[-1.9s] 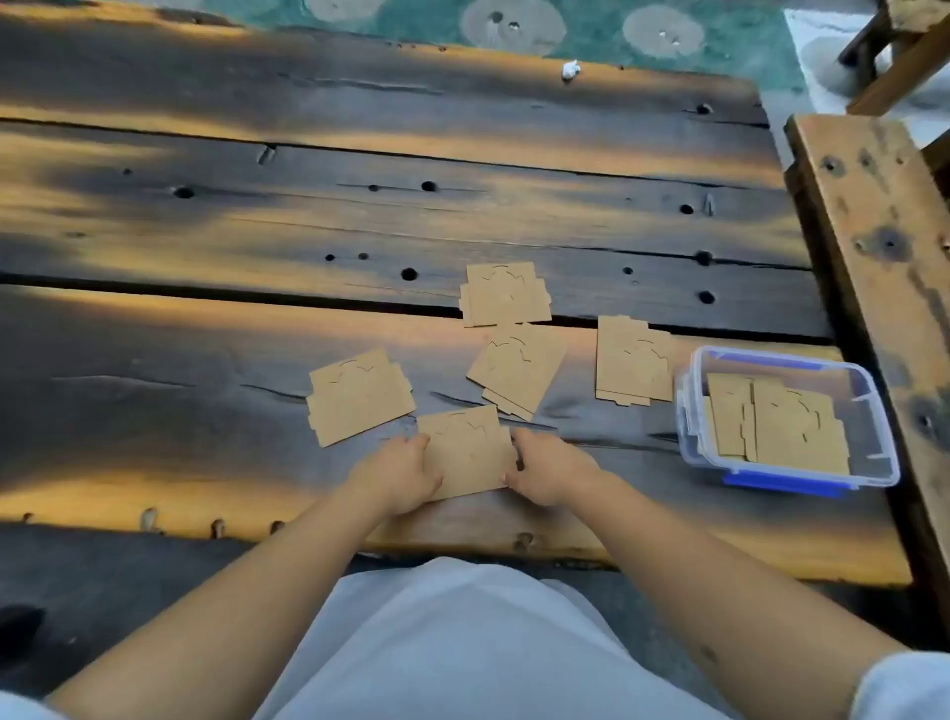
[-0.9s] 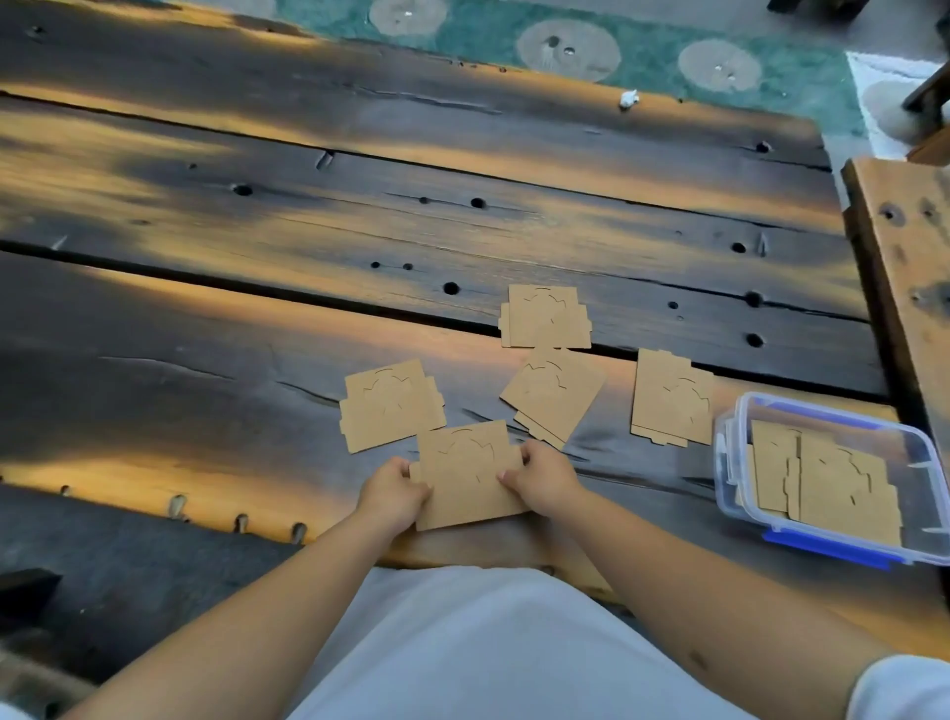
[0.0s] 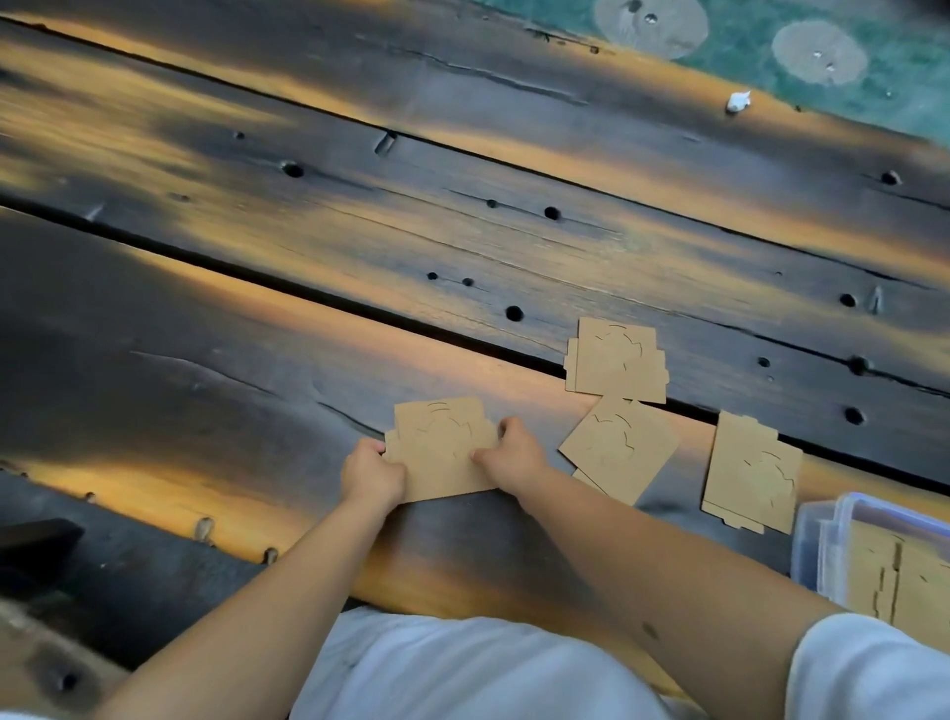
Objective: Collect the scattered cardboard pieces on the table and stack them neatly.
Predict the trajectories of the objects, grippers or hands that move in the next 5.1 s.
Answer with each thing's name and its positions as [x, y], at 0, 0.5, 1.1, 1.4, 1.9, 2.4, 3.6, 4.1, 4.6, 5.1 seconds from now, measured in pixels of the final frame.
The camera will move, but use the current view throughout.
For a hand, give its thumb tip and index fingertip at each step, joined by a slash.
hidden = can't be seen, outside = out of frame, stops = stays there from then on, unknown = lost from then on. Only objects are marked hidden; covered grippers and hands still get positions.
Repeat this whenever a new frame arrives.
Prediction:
brown cardboard piece stack: [441, 448] [521, 438] [615, 355] [610, 350] [623, 325] [628, 414] [701, 468] [684, 472] [660, 474] [594, 505]
left hand: [389, 468]/[388, 453] [484, 436]/[467, 433] [582, 349]/[568, 341] [576, 342]/[566, 330] [591, 314]/[586, 296] [602, 400]/[603, 371] [681, 471]/[667, 448] [666, 457]/[654, 441] [642, 463]/[638, 424] [560, 509]/[567, 474]
right hand: [475, 451]/[494, 434] [552, 442]/[564, 424] [645, 367]/[656, 354] [646, 362]/[660, 343] [645, 340]/[667, 318] [645, 440]/[670, 412] [716, 469]/[774, 451] [700, 473]/[739, 464] [671, 484]/[691, 468] [611, 525]/[620, 490]

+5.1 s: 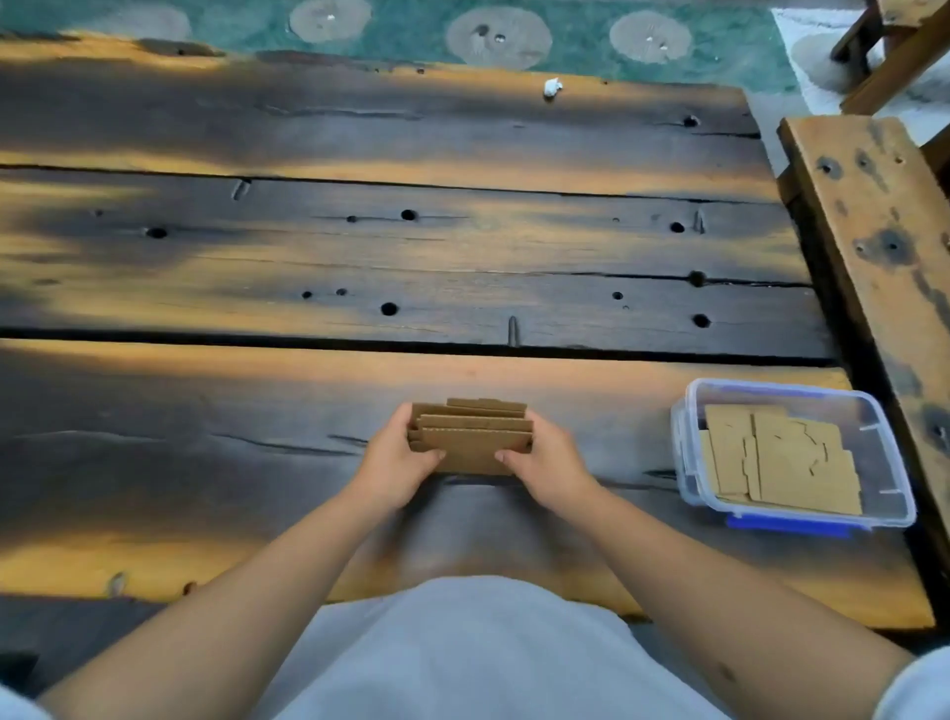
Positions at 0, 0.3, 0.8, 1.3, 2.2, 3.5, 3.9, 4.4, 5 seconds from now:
brown cardboard piece stack: [471, 439] [470, 474] [477, 490] [481, 501] [500, 493] [495, 504] [498, 496] [492, 499] [491, 502]
left hand: [443, 451]/[437, 417] [440, 489]/[440, 461] [455, 510]/[450, 479] [447, 518]/[455, 497] [451, 507]/[458, 492] stops
right hand: [493, 454]/[491, 420] [494, 492]/[497, 462] [502, 514]/[502, 479] [511, 496]/[519, 484] [558, 447]/[557, 449] [541, 466]/[535, 444] [563, 464]/[566, 458] [622, 435]/[624, 413] [561, 533]/[567, 530]

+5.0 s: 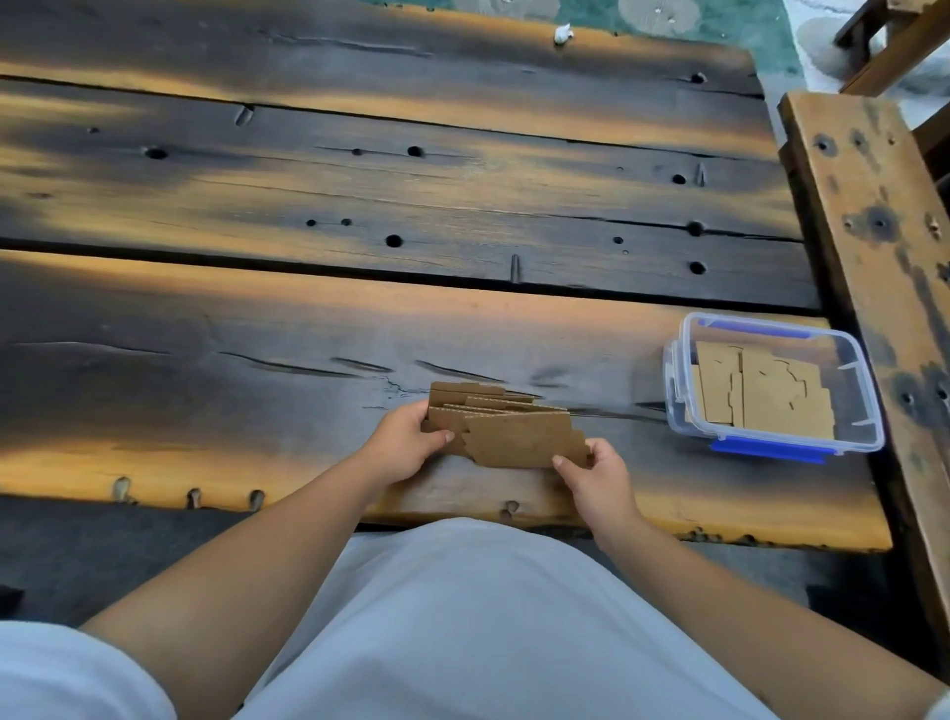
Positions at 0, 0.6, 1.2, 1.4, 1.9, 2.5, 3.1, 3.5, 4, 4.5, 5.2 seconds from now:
brown cardboard piece stack: [490, 426] [487, 431] [475, 427] [475, 426] [476, 429] [475, 427] [451, 422] [475, 426] [473, 427] [466, 440] [451, 443]
left hand: [451, 433]/[460, 417] [451, 453]/[460, 421] [445, 447]/[453, 426] [444, 446]/[454, 429] [444, 443]/[441, 435] [443, 443]/[436, 442] [447, 441]/[418, 380] [446, 436]/[444, 415] [449, 437]/[435, 418] [436, 450]/[420, 442] [420, 447]/[415, 435]
right hand: [555, 457]/[561, 454] [518, 451]/[527, 441] [519, 449]/[518, 437] [533, 439]/[515, 402] [532, 422]/[524, 421] [483, 351]/[481, 351] [454, 434]/[448, 411] [494, 439]/[507, 375] [504, 445]/[524, 393] [504, 446]/[525, 447] [483, 452]/[489, 429]

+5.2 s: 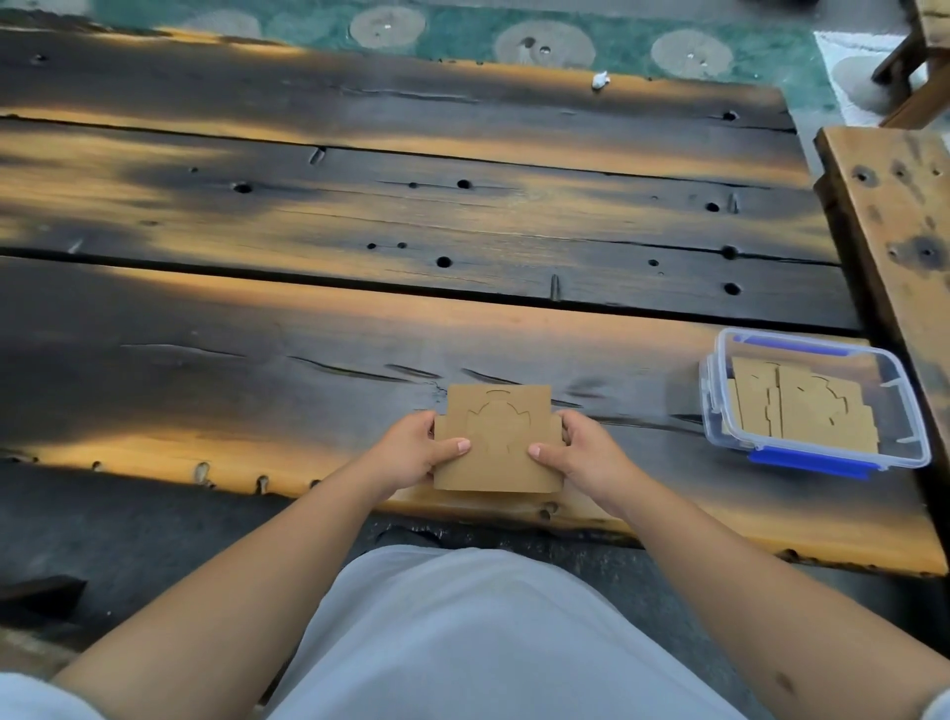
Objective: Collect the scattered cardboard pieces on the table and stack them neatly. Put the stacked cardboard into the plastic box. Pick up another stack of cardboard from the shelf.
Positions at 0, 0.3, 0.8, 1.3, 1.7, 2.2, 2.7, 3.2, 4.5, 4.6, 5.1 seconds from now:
brown cardboard piece stack: [497, 438] [487, 432] [490, 422] [640, 407] [776, 398] [771, 408] [765, 416] [777, 404] [810, 404] stops
left hand: [470, 439]/[465, 430] [457, 438]/[446, 424] [458, 425]/[447, 412] [626, 406]/[604, 393] [783, 395]/[745, 359] [769, 391]/[761, 381] [761, 402]/[735, 374] [802, 386]/[786, 347] [749, 401]/[719, 314] [788, 427]/[765, 335] outside
right hand: [527, 447]/[533, 427] [511, 442]/[518, 424] [512, 433]/[520, 418] [683, 412]/[695, 400] [839, 403]/[855, 384] [829, 408]/[842, 401] [835, 414]/[841, 400] [828, 397]/[843, 371] [739, 414]/[789, 369] [770, 433]/[827, 399] outside

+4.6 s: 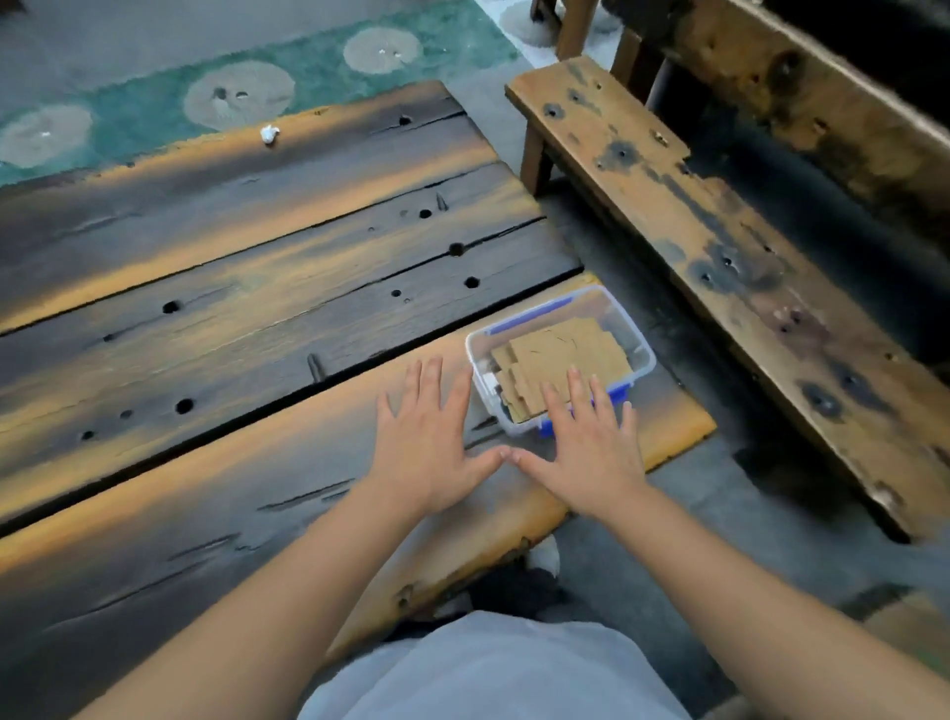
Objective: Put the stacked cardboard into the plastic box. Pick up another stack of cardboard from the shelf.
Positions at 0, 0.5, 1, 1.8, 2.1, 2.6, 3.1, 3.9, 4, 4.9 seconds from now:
left hand: [509, 441]/[464, 360] [771, 542]/[743, 429] outside outside unknown
right hand: [506, 447]/[548, 375] [753, 539]/[813, 493] outside unknown

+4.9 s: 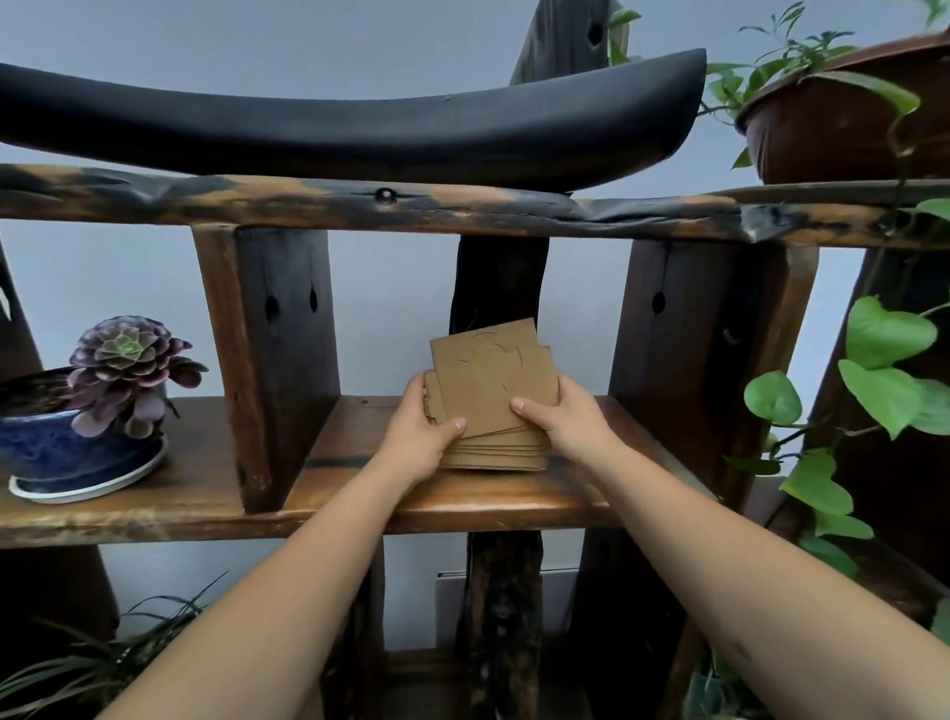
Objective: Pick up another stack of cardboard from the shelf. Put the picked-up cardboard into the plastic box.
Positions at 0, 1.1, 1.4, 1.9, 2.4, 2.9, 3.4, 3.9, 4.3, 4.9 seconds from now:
brown cardboard piece stack: [491, 395] [490, 428] [492, 442] [479, 593] outside outside hidden hidden hidden hidden
left hand: [464, 420]/[438, 373] [454, 437]/[434, 394] [449, 450]/[438, 427] [435, 616]/[420, 580] outside outside unknown
right hand: [511, 402]/[525, 379] [516, 438]/[532, 405] [521, 445]/[531, 427] [517, 606]/[515, 576] outside outside unknown

